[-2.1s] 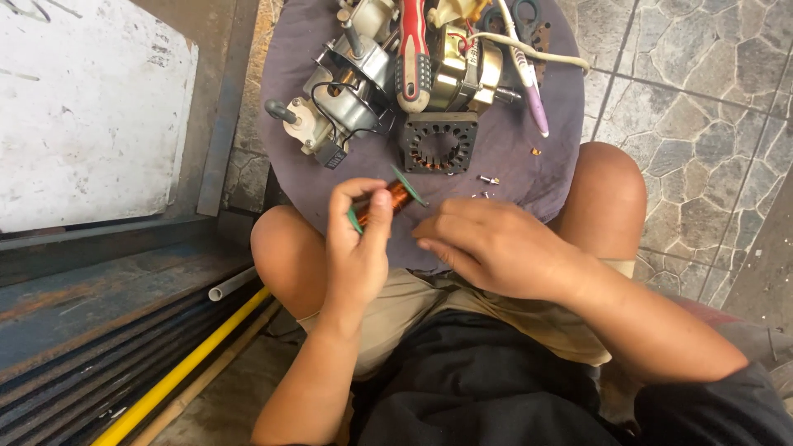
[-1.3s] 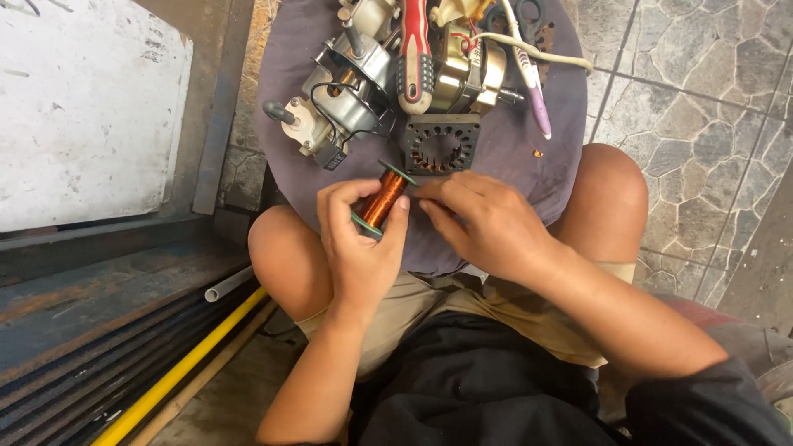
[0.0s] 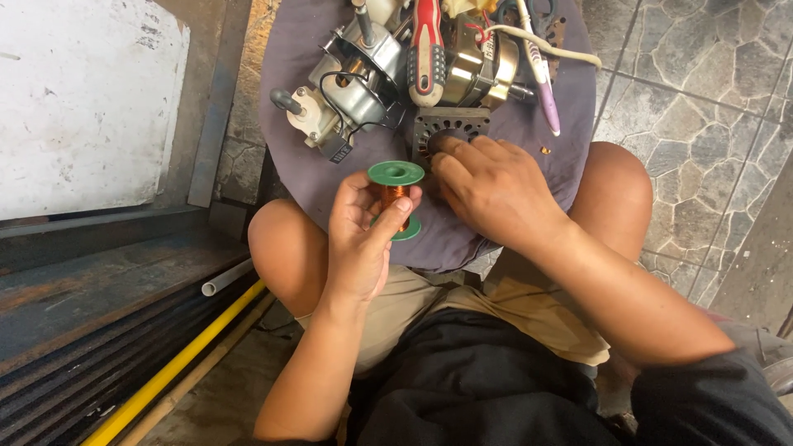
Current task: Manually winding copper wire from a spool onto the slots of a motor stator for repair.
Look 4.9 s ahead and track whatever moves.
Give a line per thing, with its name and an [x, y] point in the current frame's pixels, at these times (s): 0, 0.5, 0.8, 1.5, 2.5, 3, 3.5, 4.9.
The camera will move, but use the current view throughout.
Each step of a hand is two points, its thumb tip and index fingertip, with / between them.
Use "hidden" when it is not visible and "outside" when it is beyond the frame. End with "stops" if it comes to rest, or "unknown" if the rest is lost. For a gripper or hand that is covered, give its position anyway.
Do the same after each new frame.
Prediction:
green spool of copper wire: [395, 198] [387, 200] [389, 200] [387, 200] [383, 203] [404, 223] stops
left hand: [409, 203]/[388, 174] [412, 202]/[379, 175] [413, 204]/[381, 176] [412, 203]/[378, 176] [407, 207]/[371, 191] [434, 237]/[390, 216] stops
right hand: [433, 165]/[438, 161] [446, 154]/[447, 154] [448, 147]/[447, 143] [445, 137]/[452, 149] [461, 116]/[456, 103] [478, 139]/[497, 113] [474, 149]/[498, 113] [465, 148]/[490, 134]

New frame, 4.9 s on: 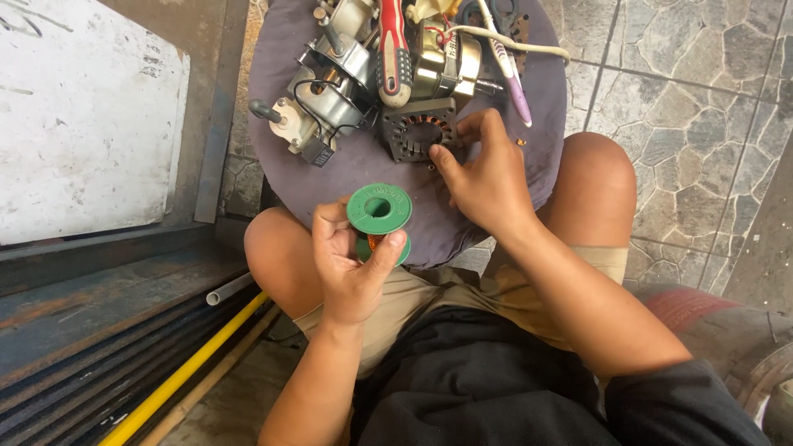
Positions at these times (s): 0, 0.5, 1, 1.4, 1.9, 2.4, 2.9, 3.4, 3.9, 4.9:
green spool of copper wire: [379, 223] [380, 218] [380, 218] [374, 218] [366, 215] [368, 215] [367, 216] [374, 214] [376, 214] [358, 198]
left hand: [408, 239]/[370, 220] [410, 236]/[371, 220] [409, 236]/[370, 218] [400, 232]/[362, 216] [392, 226]/[356, 212] [397, 226]/[360, 213] [396, 226]/[358, 212] [401, 225]/[363, 208] [403, 226]/[367, 209] [382, 198]/[347, 188]
right hand: [441, 148]/[464, 133] [447, 142]/[463, 125] [443, 139]/[462, 127] [437, 141]/[457, 127] [411, 207]/[397, 172] [430, 167]/[424, 163] [423, 176]/[418, 171] [419, 170]/[420, 168] [425, 173]/[427, 168] [432, 202]/[435, 203]

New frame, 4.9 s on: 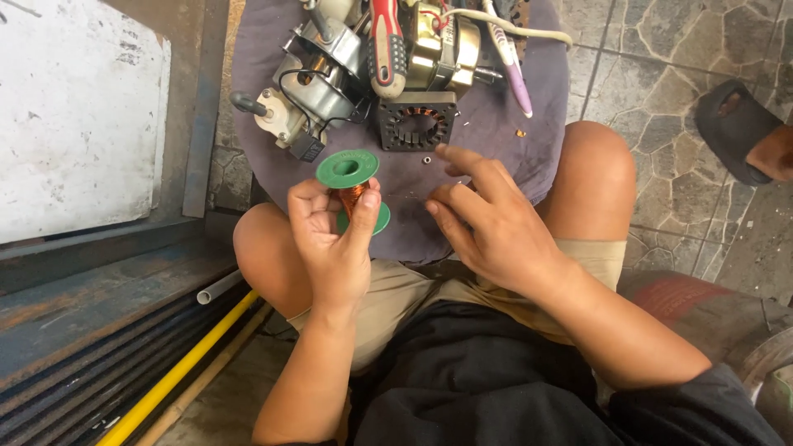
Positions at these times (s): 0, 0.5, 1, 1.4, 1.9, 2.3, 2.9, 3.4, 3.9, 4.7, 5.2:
green spool of copper wire: [353, 191] [351, 194] [353, 191] [351, 194] [348, 199] [348, 201] [341, 206] [341, 207] [340, 208] [359, 209] [345, 204]
left hand: [379, 191]/[341, 181] [376, 197]/[337, 185] [376, 191]/[339, 182] [371, 193]/[337, 187] [368, 200]/[334, 196] [367, 200]/[331, 194] [359, 205]/[323, 199] [354, 215]/[324, 196] [352, 215]/[324, 199] [381, 216]/[347, 207] [364, 204]/[330, 198]
right hand: [431, 196]/[434, 196] [421, 185]/[426, 190] [419, 195]/[439, 197] [433, 192]/[436, 184] [417, 174]/[442, 184] [432, 173]/[456, 165] [428, 128]/[457, 119] [437, 116]/[435, 93] [435, 129]/[421, 102] [426, 141]/[414, 116] [441, 176]/[425, 164]

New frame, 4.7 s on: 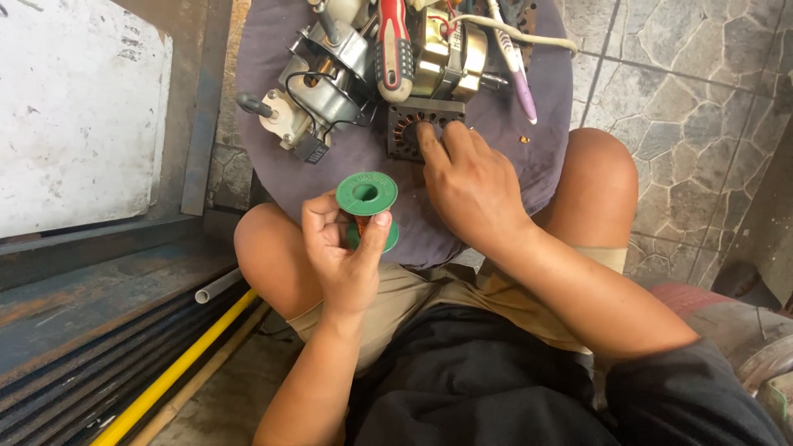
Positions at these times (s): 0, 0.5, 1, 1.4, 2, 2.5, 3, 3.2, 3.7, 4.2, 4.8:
green spool of copper wire: [368, 211] [354, 205] [338, 204] [370, 209] [379, 189] [357, 182] [388, 182] [387, 185] [354, 187] [343, 193] [351, 197]
left hand: [390, 218]/[356, 208] [374, 205]/[340, 199] [348, 198]/[322, 189] [372, 215]/[369, 189] [378, 184]/[372, 166] [391, 179]/[348, 151] [397, 184]/[382, 154] [388, 185]/[387, 163] [368, 187]/[349, 165] [349, 188]/[341, 172] [357, 194]/[348, 176]
right hand: [436, 145]/[424, 120] [450, 180]/[434, 168] [441, 200]/[441, 193] [433, 200]/[435, 203] [417, 189]/[413, 184] [423, 187]/[412, 185] [429, 168]/[425, 156] [432, 164]/[429, 156] [414, 183]/[420, 182] [431, 173]/[431, 173] [434, 182]/[439, 184]

